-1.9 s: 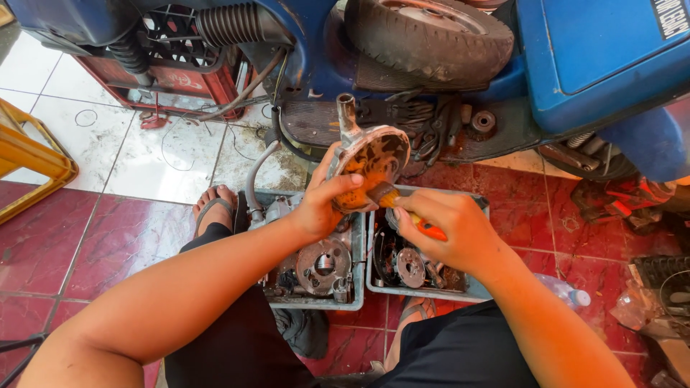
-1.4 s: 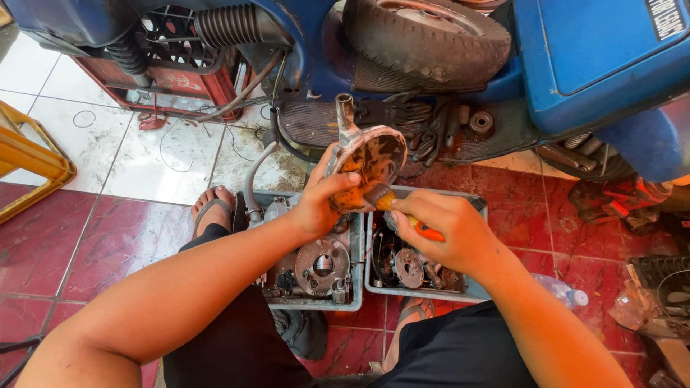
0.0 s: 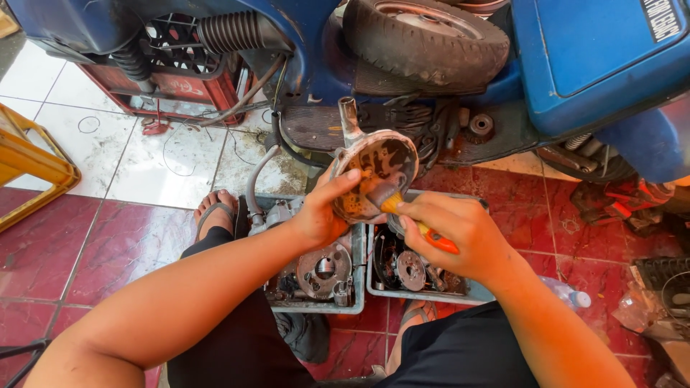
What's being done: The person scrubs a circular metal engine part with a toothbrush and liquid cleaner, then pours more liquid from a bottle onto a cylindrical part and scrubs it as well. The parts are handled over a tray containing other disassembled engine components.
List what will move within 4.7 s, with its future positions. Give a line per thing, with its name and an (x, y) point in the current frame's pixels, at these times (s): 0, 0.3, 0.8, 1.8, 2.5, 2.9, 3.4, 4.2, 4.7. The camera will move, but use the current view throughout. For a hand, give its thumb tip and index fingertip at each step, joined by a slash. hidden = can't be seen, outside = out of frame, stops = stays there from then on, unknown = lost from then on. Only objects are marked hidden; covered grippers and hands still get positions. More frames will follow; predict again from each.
round metal engine cover with spout: (375, 172) (377, 180) (376, 179) (375, 176) (376, 176) (383, 179) stops
brush with yellow and orange handle: (408, 214) (401, 228) (412, 219) (411, 205) (415, 207) (418, 196) (419, 195) (410, 203) (408, 225)
left hand: (361, 178)/(370, 150) (360, 169)/(375, 146) (364, 173)/(374, 145) (367, 172)/(369, 143) (363, 171)/(366, 146) (361, 164)/(375, 146) (357, 159)/(382, 151) (352, 160)/(383, 161) (355, 167)/(377, 161)
right hand: (400, 219)/(396, 216) (394, 227)/(385, 225) (403, 216)/(401, 219) (408, 215)/(400, 206) (411, 215)/(402, 203) (409, 207)/(401, 191) (417, 193)/(405, 184) (404, 213)/(394, 196) (401, 226)/(393, 223)

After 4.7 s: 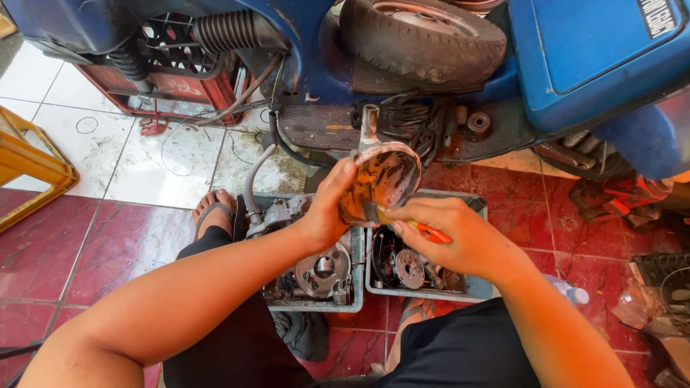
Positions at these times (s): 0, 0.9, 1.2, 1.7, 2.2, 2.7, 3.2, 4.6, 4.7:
round metal engine cover with spout: (379, 182) (372, 172) (366, 166) (368, 168) (372, 170) (365, 165) (372, 173) (374, 191) (374, 186)
brush with yellow and orange handle: (403, 222) (410, 189) (410, 198) (407, 204) (409, 205) (408, 210) (411, 201) (410, 211) (414, 197)
left hand: (351, 164)/(374, 158) (345, 163)/(358, 148) (337, 151)/(354, 140) (346, 158)/(361, 145) (347, 162)/(358, 148) (341, 152)/(352, 142) (342, 157)/(351, 151) (351, 161)/(362, 152) (352, 162)/(364, 148)
right hand: (396, 223)/(388, 220) (409, 201)/(395, 186) (405, 208)/(401, 195) (398, 206)/(391, 197) (408, 206)/(397, 202) (402, 215)/(398, 204) (409, 211)/(397, 200) (401, 218)/(389, 210) (405, 200)/(400, 190)

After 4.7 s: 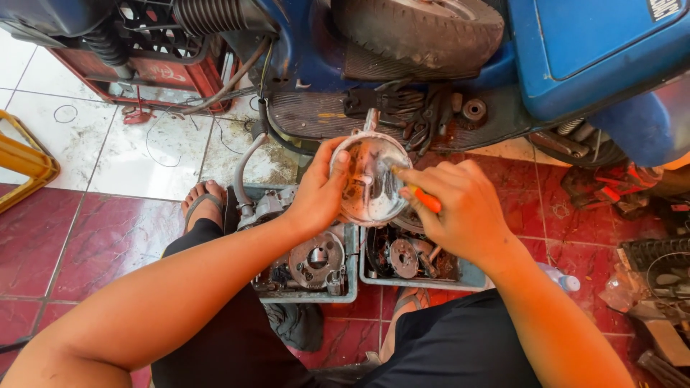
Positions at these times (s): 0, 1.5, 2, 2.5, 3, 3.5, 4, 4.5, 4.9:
round metal engine cover with spout: (371, 178) (362, 246) (384, 257) stops
brush with yellow and orange handle: (412, 189) (436, 191) (446, 201) (413, 216) (403, 212) (420, 212) (435, 216) (460, 223) (460, 230)
cylindrical metal piston: hidden hidden hidden hidden hidden (321, 251) (327, 249) (331, 251) (368, 238)
metal disc with center hole: (317, 260) (317, 260) (317, 260) (317, 260) (326, 256) (346, 261) stops
left hand: (347, 151)/(359, 137) (357, 227)/(354, 224) (373, 257)/(366, 246) (311, 253)/(309, 254) (323, 259)/(313, 257) (329, 260)/(313, 240) (339, 257)/(311, 243) (342, 259)/(330, 242) (376, 249)/(368, 223)
right hand: (403, 192)/(398, 181) (435, 191)/(431, 194) (443, 198)/(443, 203) (407, 216)/(413, 223) (399, 210)/(402, 219) (415, 212)/(418, 218) (430, 214)/(431, 221) (454, 220)/(457, 230) (463, 233)/(452, 235)

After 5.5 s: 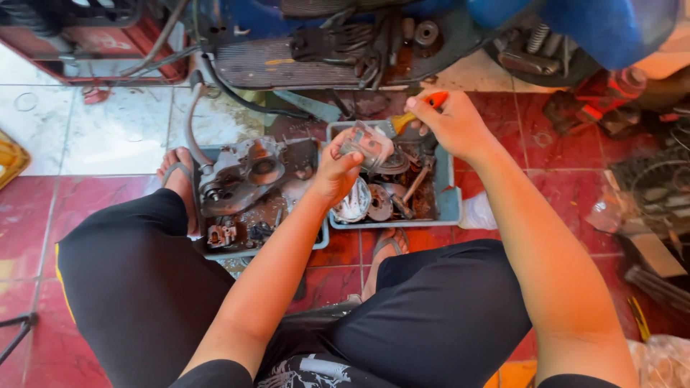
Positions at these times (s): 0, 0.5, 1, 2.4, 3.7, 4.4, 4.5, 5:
brush with yellow and orange handle: (411, 114) (456, 162) (424, 146) (333, 112) (330, 106) (325, 111) stops
cylindrical metal piston: (367, 147) (434, 194) (415, 180) (329, 148) (335, 140) (328, 143) stops
clear plastic bottle of cleaner: (480, 212) (480, 212) (497, 209) (454, 71) (447, 61) (434, 58) stops
left hand: (363, 154)/(360, 136) (435, 207)/(442, 180) (419, 181)/(419, 170) (321, 145)/(334, 133) (350, 153)/(332, 132) (343, 153)/(323, 133) stops
right hand: (409, 102)/(409, 114) (452, 153)/(454, 160) (511, 223)/(533, 195) (407, 103)/(358, 84) (397, 95)/(351, 89) (370, 92)/(348, 98) (373, 92)/(347, 98) (379, 96)/(349, 100)

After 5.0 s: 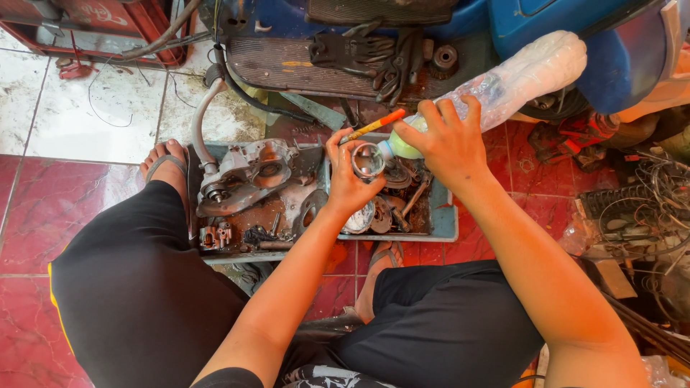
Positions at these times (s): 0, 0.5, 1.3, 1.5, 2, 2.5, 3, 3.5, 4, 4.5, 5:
brush with yellow and orange handle: (370, 127) (379, 122) (401, 138) (416, 140) (434, 131) (406, 97) (342, 135) (336, 131) (336, 136) (337, 130) (337, 124)
cylindrical metal piston: (368, 161) (379, 158) (400, 171) (411, 177) (401, 169) (341, 147) (331, 145) stops
clear plastic bottle of cleaner: (491, 96) (443, 166) (496, 216) (492, 208) stops
left hand: (381, 170)/(366, 150) (391, 165)/(377, 152) (414, 181)/(400, 159) (424, 188)/(414, 164) (402, 192)/(398, 162) (344, 171)/(349, 125) (332, 172)/(333, 129) (327, 176)/(328, 129) (330, 171)/(333, 124) stops
right hand: (430, 121)/(400, 121) (442, 167)/(433, 133) (502, 219)/(515, 199) (497, 219)/(514, 192) (421, 114)/(418, 119) (421, 90)/(400, 109) (337, 143)/(332, 138) (328, 138)/(322, 128) (330, 138)/(328, 136) (330, 133)/(326, 128) (328, 125)/(322, 121)

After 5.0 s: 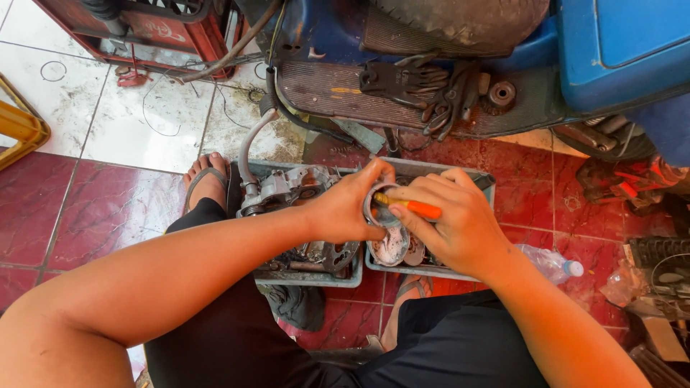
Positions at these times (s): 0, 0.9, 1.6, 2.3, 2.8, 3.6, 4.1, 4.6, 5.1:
brush with yellow and orange handle: (404, 204) (399, 209) (401, 212) (405, 206) (404, 204) (405, 208) (406, 203) (480, 176) (470, 168)
cylindrical metal piston: (383, 205) (380, 202) (382, 204) (383, 207) (384, 206) (387, 205) (384, 198) (377, 182) (373, 156)
left hand: (382, 235)/(389, 185) (381, 226)/(389, 181) (379, 231)/(392, 183) (380, 232)/(390, 185) (381, 230)/(393, 184) (384, 229)/(396, 181) (382, 225)/(390, 178) (381, 209)/(377, 160) (377, 146)/(382, 142)
right hand: (395, 204)/(388, 197) (390, 212)/(389, 209) (391, 214)/(391, 208) (394, 208)/(392, 205) (392, 206)/(386, 197) (394, 208)/(399, 211) (391, 202)/(396, 201) (502, 163)/(480, 163) (480, 165)/(466, 158)

